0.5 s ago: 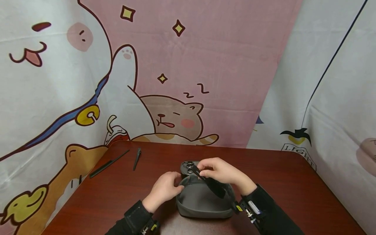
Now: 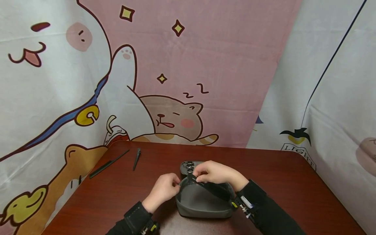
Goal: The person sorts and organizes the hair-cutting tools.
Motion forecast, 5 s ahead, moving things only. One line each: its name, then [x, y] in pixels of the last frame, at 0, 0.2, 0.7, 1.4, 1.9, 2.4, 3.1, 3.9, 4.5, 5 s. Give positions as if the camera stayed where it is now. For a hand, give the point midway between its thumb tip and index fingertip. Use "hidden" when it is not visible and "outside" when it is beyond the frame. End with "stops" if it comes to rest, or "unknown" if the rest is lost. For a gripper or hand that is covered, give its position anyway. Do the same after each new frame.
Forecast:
wide black comb: [210, 187] [210, 189] [208, 189] [206, 191] [203, 194] [201, 196] [201, 198] [205, 198] stops
right hand: [198, 182] [197, 184] [194, 185] [191, 189] [189, 194] [189, 196] [188, 198] [192, 183] [207, 171] [222, 172]

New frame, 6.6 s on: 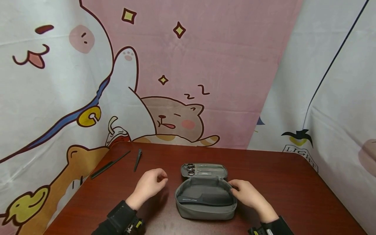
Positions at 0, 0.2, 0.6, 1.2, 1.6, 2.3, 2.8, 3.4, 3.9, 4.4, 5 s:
left hand: [168, 180] [162, 175] [150, 166] [134, 160] [125, 160] [117, 163] [112, 166] [109, 171] [109, 171] [108, 169] [110, 167]

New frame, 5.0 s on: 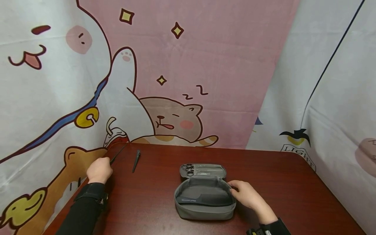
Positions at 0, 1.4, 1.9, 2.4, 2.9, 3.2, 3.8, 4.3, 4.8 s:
thin black tail comb: [110, 163] [148, 155] [165, 156] [180, 160] [190, 162] [192, 164] [193, 166] [194, 166] [209, 160]
left hand: [108, 169] [147, 158] [164, 160] [178, 166] [185, 169] [187, 170] [189, 171] [192, 170] [184, 170]
right hand: [230, 190] [226, 170] [219, 164] [213, 158] [208, 156] [207, 156] [206, 158] [208, 157] [220, 155]

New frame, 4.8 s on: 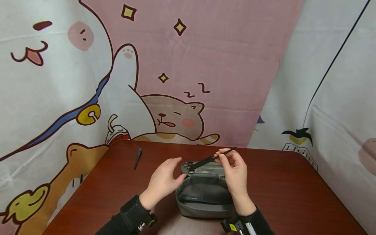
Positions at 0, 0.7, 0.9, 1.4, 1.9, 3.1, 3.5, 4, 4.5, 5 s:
thin black tail comb: [211, 159] [219, 163] [217, 166] [215, 172] [212, 179] [194, 190] [193, 190] [193, 192] [205, 202] [205, 202]
left hand: [186, 168] [182, 180] [182, 184] [182, 189] stops
right hand: [221, 154] [224, 157] [221, 159] [213, 166] [207, 177] [197, 194] [196, 195] [196, 195] [195, 195] [199, 188]

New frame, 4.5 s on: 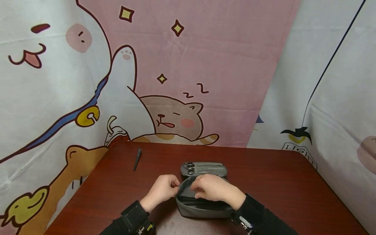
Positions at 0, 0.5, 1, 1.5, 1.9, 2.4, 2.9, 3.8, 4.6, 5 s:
right hand: [195, 196] [199, 188] [210, 182] [214, 191] [214, 201] [214, 201] [213, 199] [211, 196] [224, 183] [229, 184]

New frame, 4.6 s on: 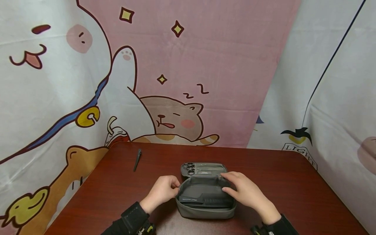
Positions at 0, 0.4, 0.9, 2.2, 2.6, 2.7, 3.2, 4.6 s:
left hand: [180, 191] [181, 188] [174, 180] [147, 164] [142, 163] [141, 163] [137, 167] [136, 168]
right hand: [224, 183] [229, 185] [231, 188] stops

